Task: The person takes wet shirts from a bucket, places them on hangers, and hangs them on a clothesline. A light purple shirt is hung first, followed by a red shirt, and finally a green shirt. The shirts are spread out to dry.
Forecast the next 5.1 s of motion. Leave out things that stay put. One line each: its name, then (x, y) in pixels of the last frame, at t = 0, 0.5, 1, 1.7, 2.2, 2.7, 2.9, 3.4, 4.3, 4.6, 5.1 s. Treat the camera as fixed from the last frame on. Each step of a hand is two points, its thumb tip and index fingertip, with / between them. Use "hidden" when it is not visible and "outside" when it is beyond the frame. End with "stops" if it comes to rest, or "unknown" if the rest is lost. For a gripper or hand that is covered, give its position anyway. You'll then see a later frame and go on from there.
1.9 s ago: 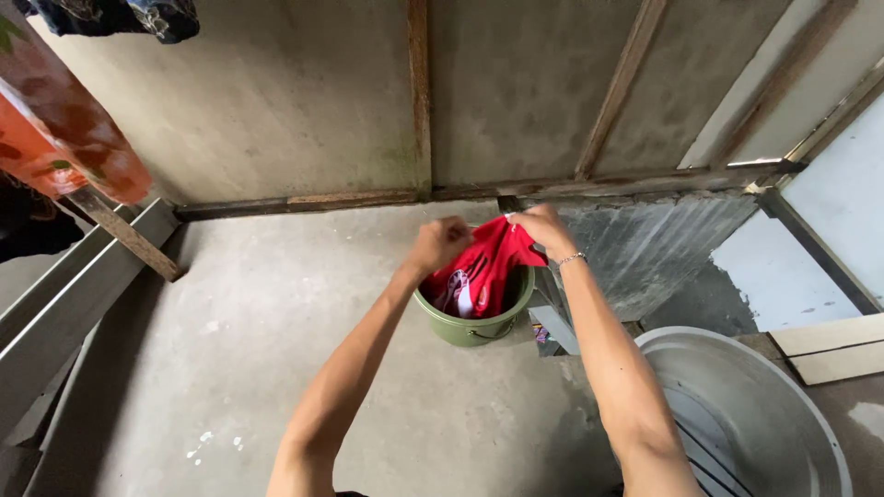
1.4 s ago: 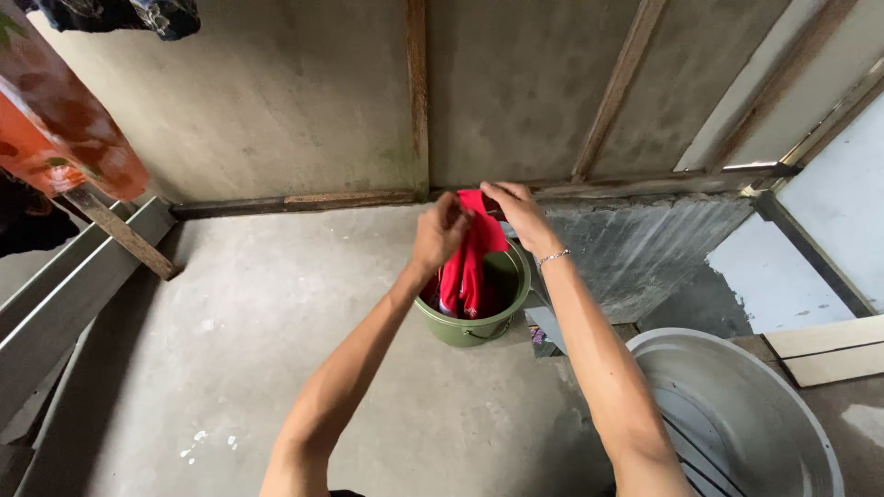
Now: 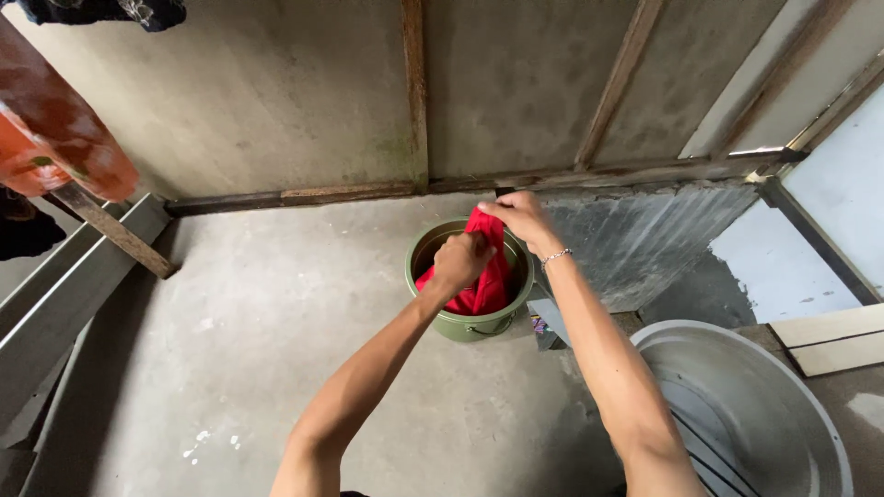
red shirt with white collar: (482, 273) (448, 261) (446, 262) (468, 269) (454, 253) (454, 279) (460, 296) (460, 296) (438, 278) (447, 274) (445, 262)
left hand: (493, 251)/(484, 250) (433, 186)/(434, 200) (428, 201)/(431, 196) (461, 235)/(467, 223) (423, 209)/(420, 196) (391, 251)/(381, 239) (416, 267)/(412, 251) (466, 288)/(464, 282) (442, 208)/(441, 213) (440, 192)/(441, 198) (376, 195)/(377, 199)
right hand: (482, 206)/(491, 218) (456, 251)/(464, 247) (460, 236)/(463, 238) (463, 210)/(468, 215) (491, 210)/(490, 200) (503, 225)/(505, 219) (494, 235)/(494, 230) (476, 265)/(474, 261) (463, 268)/(469, 264) (471, 260)/(465, 243) (497, 203)/(504, 211)

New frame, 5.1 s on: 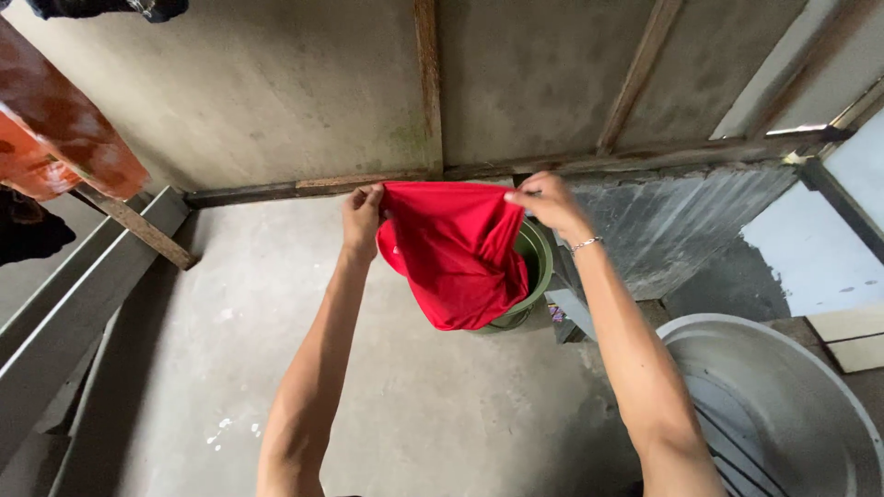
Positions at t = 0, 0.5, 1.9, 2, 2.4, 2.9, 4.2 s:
red shirt with white collar: (453, 253) (469, 276) (476, 256) (475, 261) (470, 268) stops
left hand: (382, 187)/(383, 190) (504, 244)/(491, 230) (461, 204)/(467, 196) (483, 213)/(485, 198) (492, 263)/(504, 251) (487, 236)/(480, 225) (468, 214)/(470, 202)
right hand: (505, 192)/(513, 199) (506, 165)/(511, 175) (532, 161)/(530, 167) (525, 160)/(522, 168) (533, 165)/(528, 172) (517, 174)/(512, 183) (493, 188)/(490, 198)

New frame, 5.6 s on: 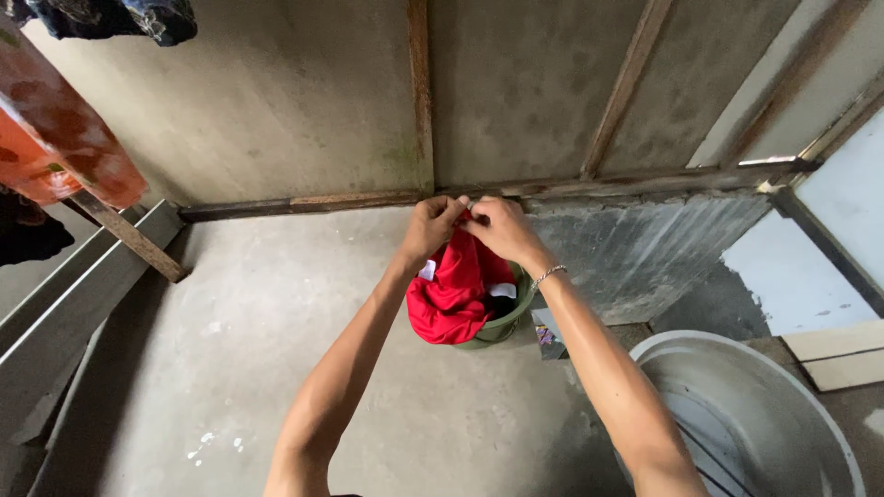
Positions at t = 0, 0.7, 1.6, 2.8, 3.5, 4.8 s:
red shirt with white collar: (454, 284) (460, 277) (430, 277) (446, 290) (453, 285) (454, 287)
left hand: (467, 199)/(464, 217) (432, 202)/(433, 203) (397, 194)/(391, 192) (431, 220)/(429, 225) (427, 211)/(424, 212) (457, 208)/(458, 208)
right hand: (461, 224)/(473, 223) (518, 229)/(525, 220) (474, 283)/(478, 275) (445, 244)/(455, 234) (475, 228)/(478, 204) (472, 263)/(485, 239)

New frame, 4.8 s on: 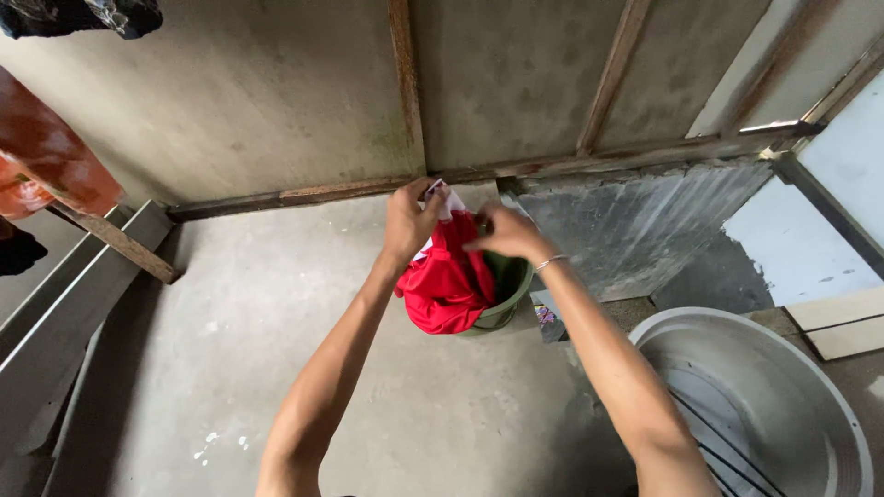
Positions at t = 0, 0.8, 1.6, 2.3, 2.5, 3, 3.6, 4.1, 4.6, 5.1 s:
red shirt with white collar: (445, 273) (475, 244) (468, 291) (472, 262) (483, 227) (499, 147) (481, 269) (466, 262) (479, 270) (479, 270)
black clothes hanger: (722, 438) (722, 438) (722, 438) (722, 438) (722, 438) (722, 438) (722, 438) (722, 438) (728, 410) (765, 398)
left hand: (444, 194)/(445, 194) (403, 173)/(406, 179) (458, 246)/(455, 239) (474, 181)/(467, 179) (476, 123)/(471, 118) outside (450, 267)/(449, 246) (543, 271)/(544, 256) (665, 369)/(669, 368) (668, 344)/(677, 348)
right hand: (462, 249)/(476, 224) (556, 183)/(554, 175) (524, 283)/(516, 284) (516, 247)/(526, 247) (519, 174)/(542, 182) (541, 36)/(560, 64) (541, 242)/(552, 252) (604, 320)/(603, 324) (672, 423)/(677, 418) (751, 406)/(748, 406)

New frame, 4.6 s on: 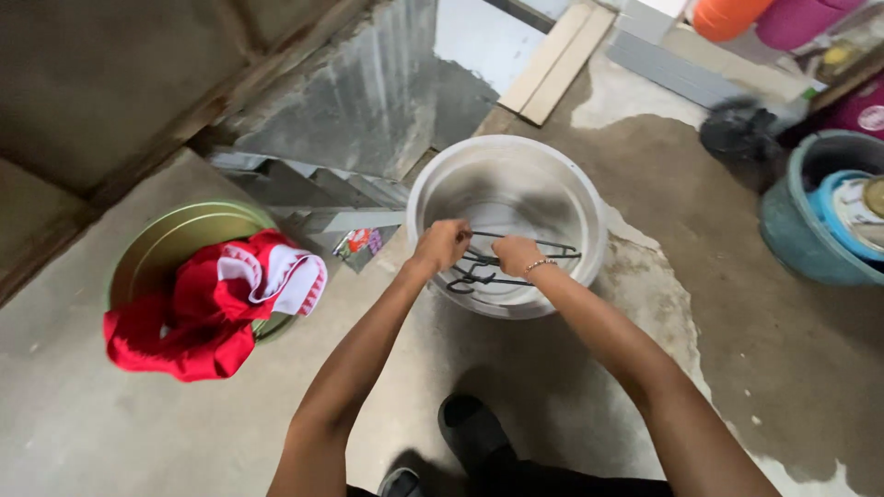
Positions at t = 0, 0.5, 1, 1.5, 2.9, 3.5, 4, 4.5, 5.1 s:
red shirt with white collar: (214, 304) (214, 304) (214, 304) (214, 304) (236, 290) (221, 301) (183, 288) (184, 287) (183, 309)
black clothes hanger: (514, 246) (513, 239) (275, 195) (63, 242) (161, 273) (103, 333) (131, 243) (100, 273) (37, 289)
left hand: (467, 240)/(470, 236) (452, 225)/(460, 222) (343, 149)/(339, 149) (169, 168)/(173, 160) (192, 232)/(186, 236) (161, 241)/(151, 247) (149, 211)/(142, 201) (101, 249)/(100, 234) (176, 236)/(170, 218)
right hand: (503, 265)/(504, 258) (526, 230)/(526, 229) (339, 183)/(350, 183) (206, 151)/(190, 129) (281, 171)/(289, 169) (226, 197)/(227, 195) (246, 182)/(238, 174) (240, 161)/(229, 157) (198, 194)/(187, 182)

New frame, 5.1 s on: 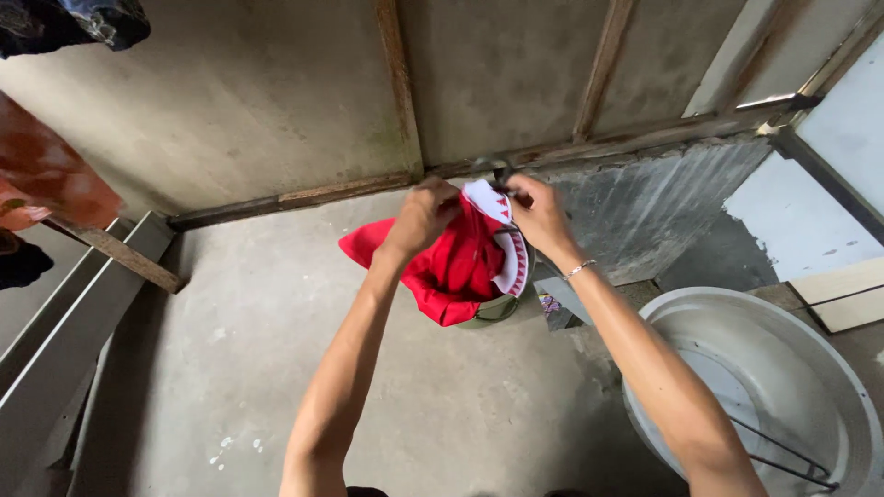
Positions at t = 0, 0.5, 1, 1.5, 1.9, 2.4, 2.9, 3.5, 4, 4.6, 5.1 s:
red shirt with white collar: (449, 257) (424, 236) (428, 247) (430, 249) (431, 254) (432, 258) (431, 265) (440, 267) (437, 265) (429, 253) (433, 250)
black clothes hanger: (492, 200) (409, 164) (418, 201) (431, 197) (442, 209) (439, 220) (453, 236) (461, 247) (472, 242) (427, 211) (436, 207)
left hand: (458, 211)/(464, 198) (403, 179)/(400, 178) (379, 208)/(381, 200) (405, 202)/(405, 199) (413, 212)/(418, 208) (412, 224)/(419, 221) (422, 236)/(432, 235) (429, 243)/(439, 237) (431, 245)/(443, 240) (392, 221)/(398, 216) (407, 217)/(414, 210)
right hand: (499, 194)/(498, 183) (481, 219)/(493, 220) (521, 193)/(518, 198) (501, 194)/(484, 184) (478, 225)/(474, 204) (493, 229)/(486, 221) (479, 216)/(480, 215) (486, 205)/(484, 205) (484, 200)/(482, 194) (513, 232)/(515, 224) (516, 196)/(516, 194)

